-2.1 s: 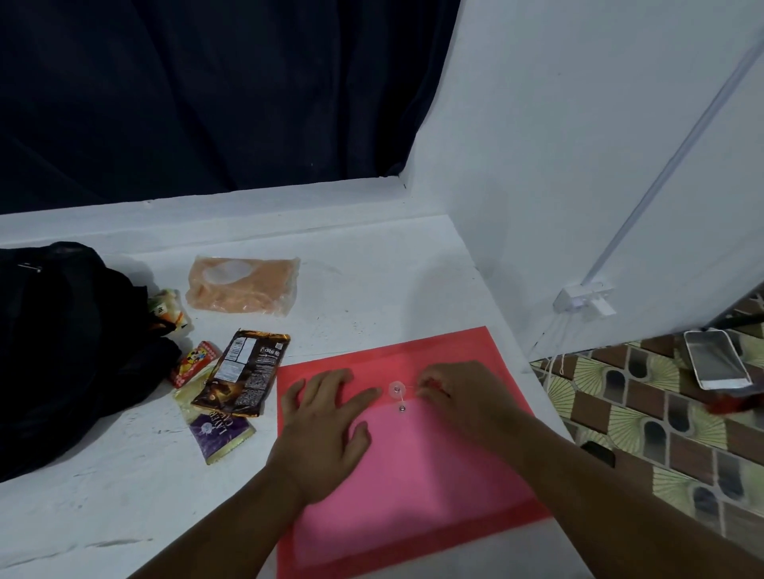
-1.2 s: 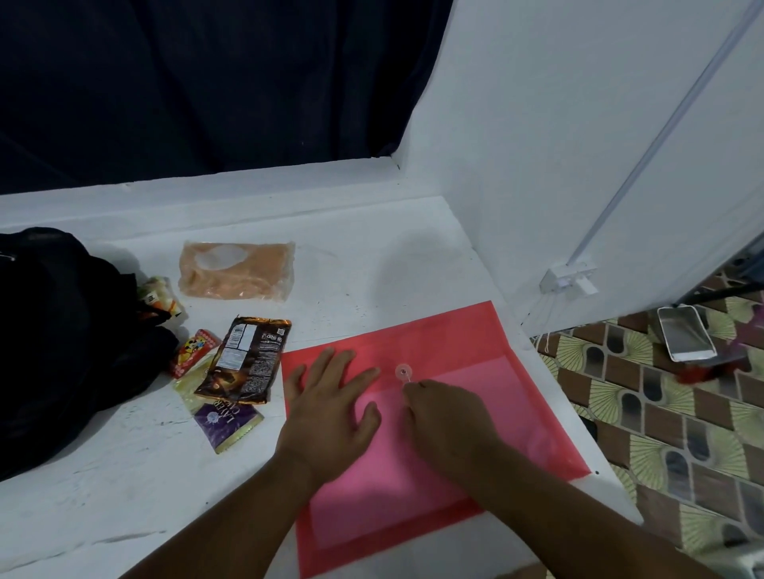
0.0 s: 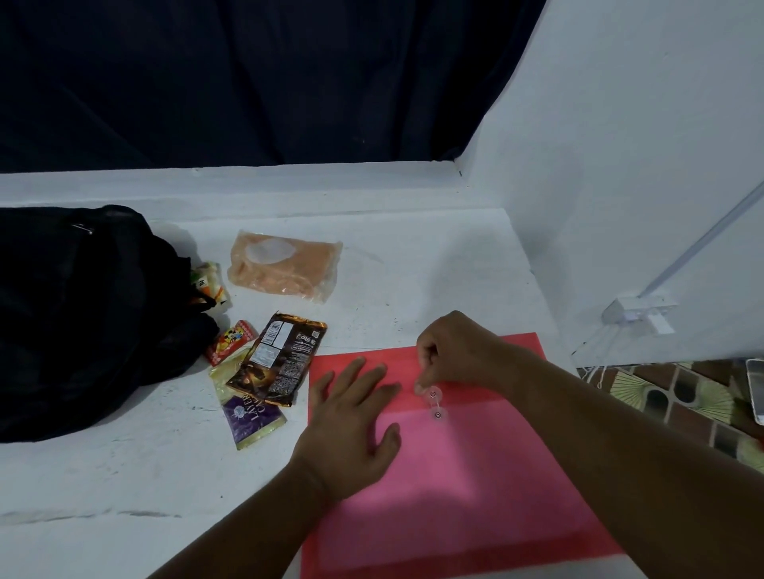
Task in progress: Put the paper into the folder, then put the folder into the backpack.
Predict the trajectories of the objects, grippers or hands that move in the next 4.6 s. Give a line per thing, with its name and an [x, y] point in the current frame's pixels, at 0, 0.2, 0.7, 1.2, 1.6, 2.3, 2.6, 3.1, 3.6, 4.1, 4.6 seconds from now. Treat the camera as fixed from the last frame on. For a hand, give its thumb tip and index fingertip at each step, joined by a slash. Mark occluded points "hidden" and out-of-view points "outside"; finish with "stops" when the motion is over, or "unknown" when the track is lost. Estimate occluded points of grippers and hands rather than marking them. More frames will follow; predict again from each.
left hand: [397, 429]/[396, 390] [397, 428]/[402, 385] [396, 439]/[426, 409] [396, 436]/[427, 405] [396, 432]/[425, 401] [396, 429]/[404, 393] [396, 429]/[404, 396] [396, 430]/[405, 396] [396, 428]/[405, 389] stops
right hand: [416, 394]/[433, 375] [418, 390]/[436, 375] [432, 376]/[434, 377] [457, 382]/[474, 394] [463, 418]/[474, 438] [435, 418]/[435, 444] [485, 429]/[467, 426] [434, 427]/[427, 446] [437, 386]/[430, 384] [434, 379]/[438, 386] [459, 420]/[461, 433]

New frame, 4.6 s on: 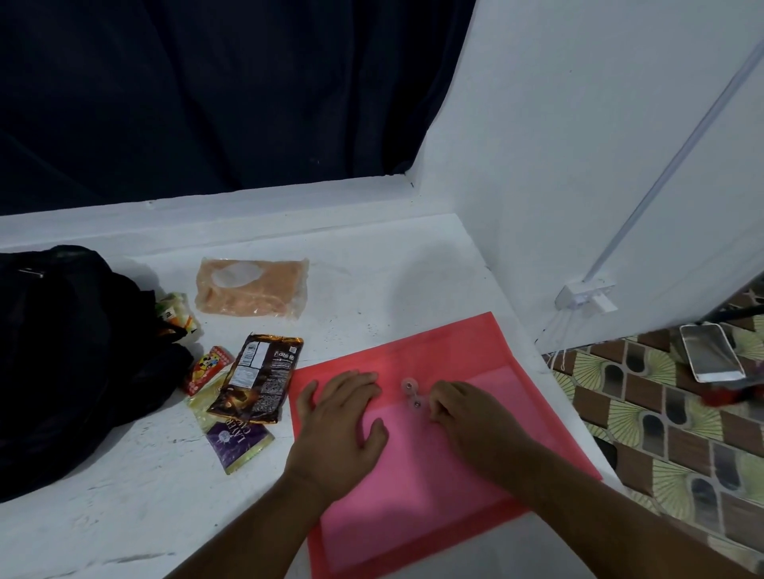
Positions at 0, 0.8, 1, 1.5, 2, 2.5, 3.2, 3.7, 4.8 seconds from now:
red plastic folder with paper: [427, 444] [427, 444] [427, 444] [427, 444] [406, 459] [421, 447] [285, 398] [198, 313] [204, 318]
black backpack: [67, 361] [67, 361] [67, 361] [67, 361] [67, 361] [67, 361] [67, 361] outside outside
left hand: [382, 424]/[382, 392] [381, 424]/[381, 395] [380, 424]/[380, 396] [344, 415]/[353, 413] [329, 478]/[296, 449] [330, 538]/[303, 506] [66, 491]/[79, 468] [96, 420]/[76, 396] [7, 415]/outside
right hand: [440, 410]/[443, 420] [415, 403]/[411, 393] [412, 396]/[414, 383] [437, 419]/[433, 401] [485, 444]/[519, 402] [536, 406]/[547, 431] [396, 384]/[390, 359] [263, 331]/[275, 306] [249, 300]/[251, 287]

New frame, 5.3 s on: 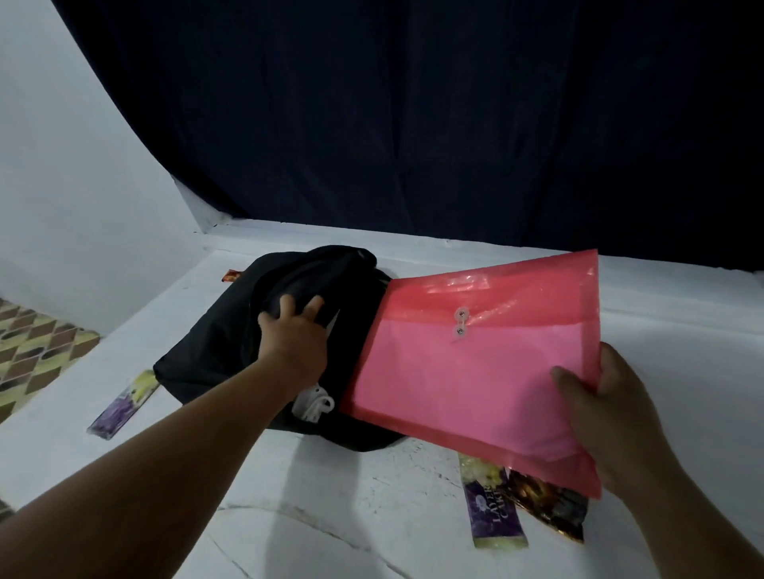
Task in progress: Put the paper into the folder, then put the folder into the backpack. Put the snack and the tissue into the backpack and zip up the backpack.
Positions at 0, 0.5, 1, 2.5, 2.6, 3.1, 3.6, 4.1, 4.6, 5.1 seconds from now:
red plastic folder with paper: [475, 364] [472, 372] [414, 340] [335, 397] [330, 398] [323, 417] [322, 453] hidden hidden hidden
black backpack: [272, 340] [266, 338] [264, 338] [209, 386] [206, 389] [195, 409] [211, 415] [258, 420] [287, 479] [277, 476]
purple and yellow cake packet: [491, 499] [491, 499] [491, 499] [491, 499] [491, 499] [491, 499] [491, 494] [492, 489] [517, 453] [426, 460]
left hand: [316, 350]/[316, 335] [334, 366]/[334, 357] [299, 355]/[298, 363] [282, 384]/[277, 398] [279, 385]/[273, 401] [290, 410]/[290, 422] [316, 386]/[322, 377] [426, 517]/[399, 420] outside/[412, 497] [332, 445]/[326, 450]
right hand: [553, 363]/[561, 344] [556, 366]/[552, 346] [481, 315]/[480, 299] [382, 387]/[390, 381] [366, 389]/[378, 379] [340, 427]/[356, 410] [417, 450]/[421, 428] [463, 532]/[498, 487] [519, 473]/[532, 476] [430, 451]/[431, 437]

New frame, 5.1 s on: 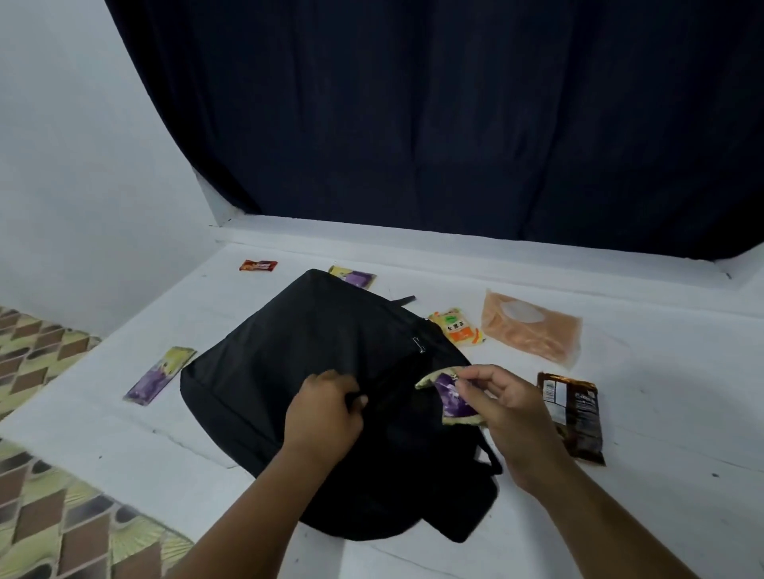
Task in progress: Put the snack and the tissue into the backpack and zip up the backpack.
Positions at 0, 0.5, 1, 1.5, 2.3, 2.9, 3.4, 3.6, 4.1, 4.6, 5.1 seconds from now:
black backpack: [334, 400] [346, 403] [348, 405] [341, 402] [338, 410] [343, 415] [351, 420] [349, 421] [348, 417] [345, 408] [347, 400]
purple and yellow cake packet: [451, 396] [354, 377] [357, 373] [367, 399] stops
small red snack packet: [488, 375] [488, 375] [488, 375] [452, 377] [383, 380] [361, 356] [369, 345] [369, 345] [369, 345] [369, 345] hidden
yellow and orange snack packet: [455, 327] [455, 327] [455, 327] [455, 327] [455, 327] [455, 327] [446, 325] [447, 328] [446, 287] [363, 372] hidden
left hand: [365, 393]/[359, 398] [326, 330]/[326, 344] [331, 336]/[327, 351] [332, 350]/[335, 362] [330, 346]/[335, 356] [325, 347]/[332, 357] [331, 343]/[336, 354] [332, 342]/[337, 354] [331, 345]/[337, 356] [325, 346]/[334, 355] [331, 366]/[335, 370]
right hand: [455, 388]/[455, 376] [365, 386]/[352, 368] [358, 373]/[374, 356] [477, 354]/[460, 340] [387, 391]/[386, 380] [385, 353]/[392, 359] [446, 336]/[443, 317] [450, 331]/[448, 323] [442, 303]/[445, 281] [378, 387]/[362, 374] [393, 384]/[370, 381]

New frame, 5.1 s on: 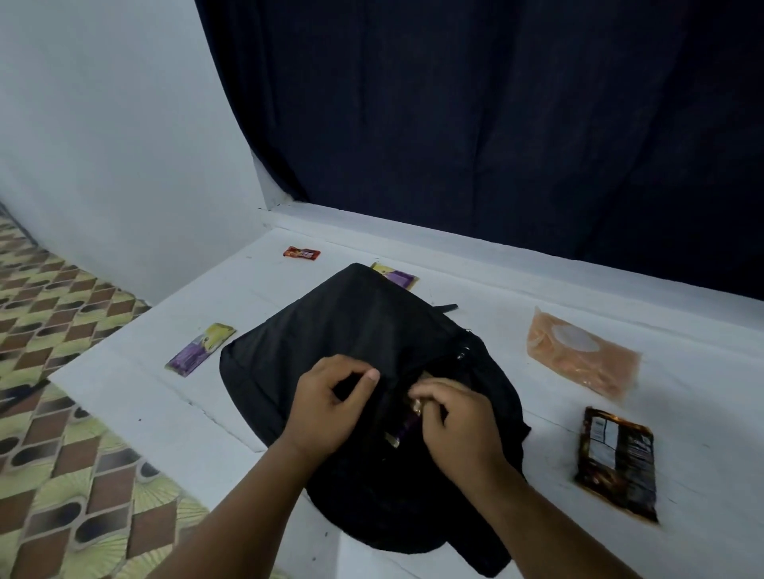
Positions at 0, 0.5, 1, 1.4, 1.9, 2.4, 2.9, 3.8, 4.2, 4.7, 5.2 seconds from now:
black backpack: [372, 400] [427, 403] [427, 403] [427, 403] [427, 403] [427, 403] [427, 403] [427, 403] [353, 392] [362, 405] [364, 405]
purple and yellow cake packet: [201, 349] [201, 349] [201, 311] [203, 305] [203, 305] [215, 295] [379, 334] [548, 484] [520, 455] [407, 388] [399, 385]
red wafer bar packet: [301, 253] [301, 253] [301, 253] [291, 250] [287, 275] [310, 272] [525, 410] [602, 558] stops
left hand: [372, 370]/[376, 375] [207, 333]/[209, 314] [195, 318]/[188, 312] [196, 309]/[187, 302] [197, 307]/[191, 301] [215, 292]/[202, 287] [393, 331]/[384, 306] [509, 457]/[521, 431] [406, 390]/[399, 387] [388, 337]/[383, 352] [393, 338]/[383, 351]
right hand: [434, 398]/[410, 391] [325, 306]/[304, 309] [260, 270]/[247, 266] [277, 267]/[287, 245] [285, 268]/[287, 271] [310, 247]/[304, 267] [542, 389]/[530, 396] [569, 455]/[562, 480] [534, 421]/[522, 438] [411, 362]/[422, 349] [406, 382]/[407, 370]

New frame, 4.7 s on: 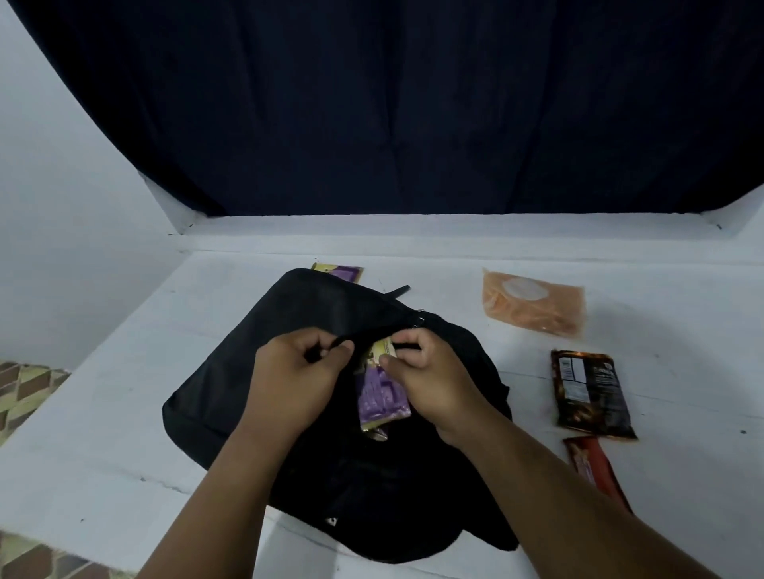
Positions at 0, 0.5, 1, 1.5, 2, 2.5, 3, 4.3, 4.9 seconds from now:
black backpack: [340, 412] [343, 411] [331, 397] [329, 400] [350, 406] [354, 409] [344, 405] [339, 400] [349, 406]
purple and yellow cake packet: [382, 388] [373, 388] [393, 403] [393, 403] hidden hidden hidden hidden hidden
red wafer bar packet: [596, 472] [596, 472] [596, 472] [550, 431] [392, 419] [381, 391] [388, 408] stops
dark brown snack packet: [592, 393] [592, 393] [592, 393] [592, 393] [592, 393] [592, 393] [592, 393] [496, 362] [388, 400]
left hand: [348, 342]/[347, 361] [354, 341]/[346, 359] [387, 375]/[373, 398] [383, 374]/[377, 394] [351, 360]/[356, 379] [344, 358]/[350, 375] [375, 365]/[371, 386] [376, 364]/[375, 389] [364, 359]/[365, 371]
right hand: [379, 360]/[386, 344] [379, 383]/[377, 369] [536, 447]/[544, 414] [564, 426]/[556, 405] [397, 383]/[392, 380] [374, 388]/[363, 375] [486, 367]/[476, 348] [524, 355]/[517, 343] [386, 383]/[392, 368]

